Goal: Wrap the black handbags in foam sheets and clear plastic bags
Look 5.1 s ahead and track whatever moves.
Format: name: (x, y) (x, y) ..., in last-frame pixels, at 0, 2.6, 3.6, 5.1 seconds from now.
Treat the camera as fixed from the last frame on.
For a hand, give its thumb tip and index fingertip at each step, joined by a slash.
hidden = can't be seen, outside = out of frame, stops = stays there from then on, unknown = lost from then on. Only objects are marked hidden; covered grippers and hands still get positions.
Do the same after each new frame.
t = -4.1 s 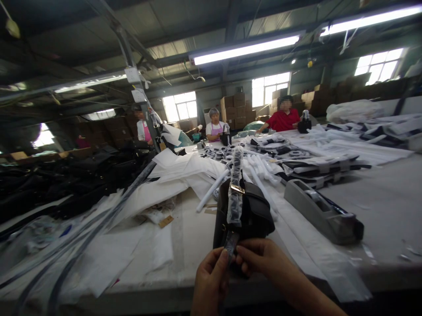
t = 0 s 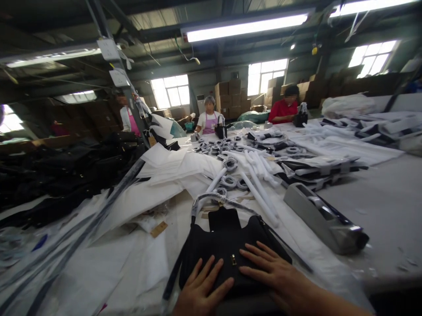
black handbag: (229, 253) hidden (228, 261) (229, 258)
thin white foam sheet: (181, 167) (210, 237) (229, 240) (227, 245)
right hand: (269, 291)/(241, 270) (250, 248)/(234, 251) (267, 272)/(238, 243) (261, 288)/(230, 268)

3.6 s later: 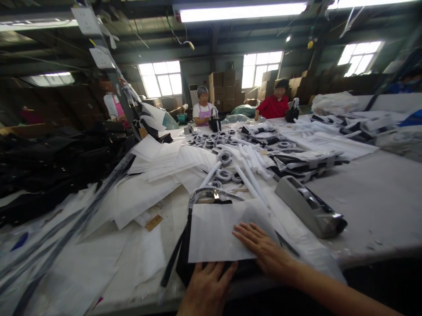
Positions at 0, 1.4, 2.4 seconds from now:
left hand: (233, 287)/(238, 263) (234, 265)/(240, 257) (224, 257)/(229, 243)
right hand: (259, 258)/(233, 233) (254, 272)/(226, 256) (244, 274)/(229, 250)

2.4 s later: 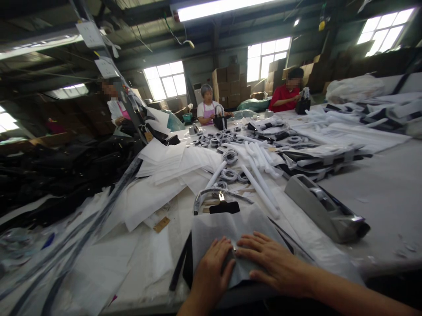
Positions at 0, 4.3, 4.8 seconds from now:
black handbag: (229, 248) (223, 216) (225, 224)
thin white foam sheet: (228, 237) (229, 220) (228, 230)
right hand: (251, 281)/(235, 255) (245, 212)/(238, 210) (250, 221)/(233, 214)

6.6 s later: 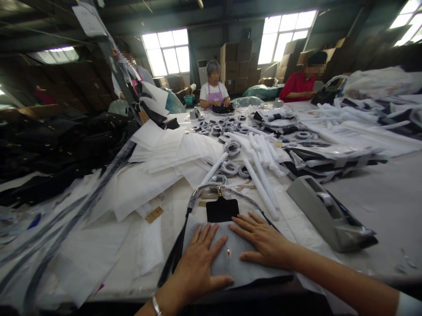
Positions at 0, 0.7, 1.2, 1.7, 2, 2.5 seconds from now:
black handbag: (228, 246) (227, 251) stops
thin white foam sheet: (231, 253) (237, 254) (232, 269) (212, 255) stops
left hand: (229, 284)/(226, 237) (230, 286)/(227, 238) (233, 288)/(228, 243) (229, 284)/(236, 269) (229, 283)/(237, 268) (225, 277)/(232, 267)
right hand: (244, 262)/(230, 227) (221, 214)/(214, 194) (230, 255)/(222, 250) (231, 261)/(223, 250) (231, 258)/(225, 253) (227, 250)/(229, 253)

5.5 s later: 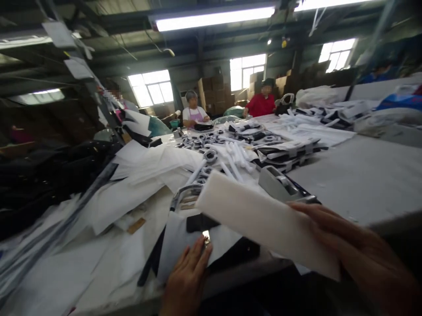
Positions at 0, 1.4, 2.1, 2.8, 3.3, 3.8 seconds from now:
thick white foam pad: (264, 221) (201, 242) (204, 245) (211, 241) (215, 234) (210, 235)
white foam tube: (235, 182) (235, 182) (235, 182) (233, 164) (217, 269) (224, 262)
left hand: (199, 265)/(211, 247) (201, 268)/(210, 256) (210, 262)/(213, 240) (200, 256)/(213, 240) (203, 256)/(216, 232) (199, 262)/(214, 238)
right hand: (310, 228)/(290, 209) (209, 257)/(196, 245) (215, 248)/(210, 245) (245, 177)/(243, 168) (265, 268)/(244, 261) (243, 268)/(232, 261)

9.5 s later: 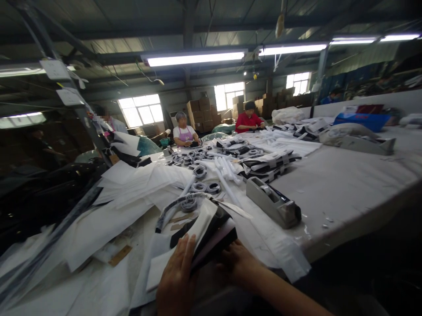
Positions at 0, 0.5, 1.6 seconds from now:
black handbag: (199, 237) (203, 255) (198, 261)
thick white foam pad: (188, 241) (202, 253) (200, 264)
long thin foam strip: (228, 272) hidden (211, 213)
left hand: (185, 266)/(192, 240) (203, 269)/(218, 250) (209, 273)/(218, 259)
right hand: (219, 271)/(212, 254) (238, 264)/(222, 257) (200, 208)/(203, 208)

